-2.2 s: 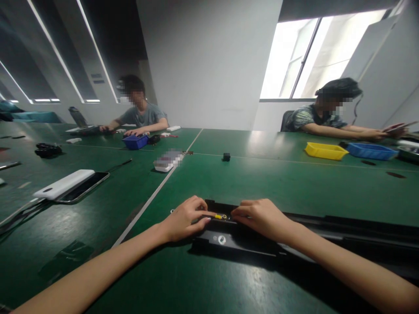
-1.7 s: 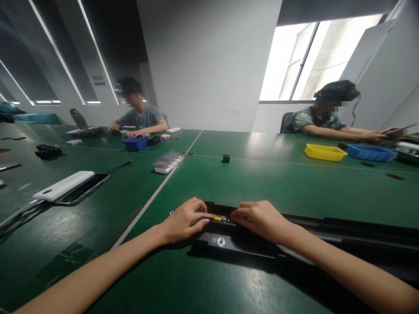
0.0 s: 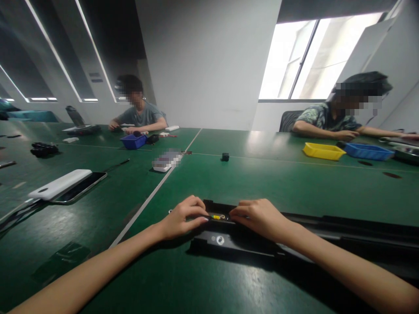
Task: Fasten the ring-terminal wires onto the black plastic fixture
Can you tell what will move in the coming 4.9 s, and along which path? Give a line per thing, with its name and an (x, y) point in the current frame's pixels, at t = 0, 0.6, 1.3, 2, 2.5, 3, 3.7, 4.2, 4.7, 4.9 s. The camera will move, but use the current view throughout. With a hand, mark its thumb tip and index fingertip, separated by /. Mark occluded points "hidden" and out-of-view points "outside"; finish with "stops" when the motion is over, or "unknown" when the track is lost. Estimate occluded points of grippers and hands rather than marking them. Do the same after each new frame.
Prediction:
left hand: (206, 221)/(210, 221) (207, 219)/(202, 224) stops

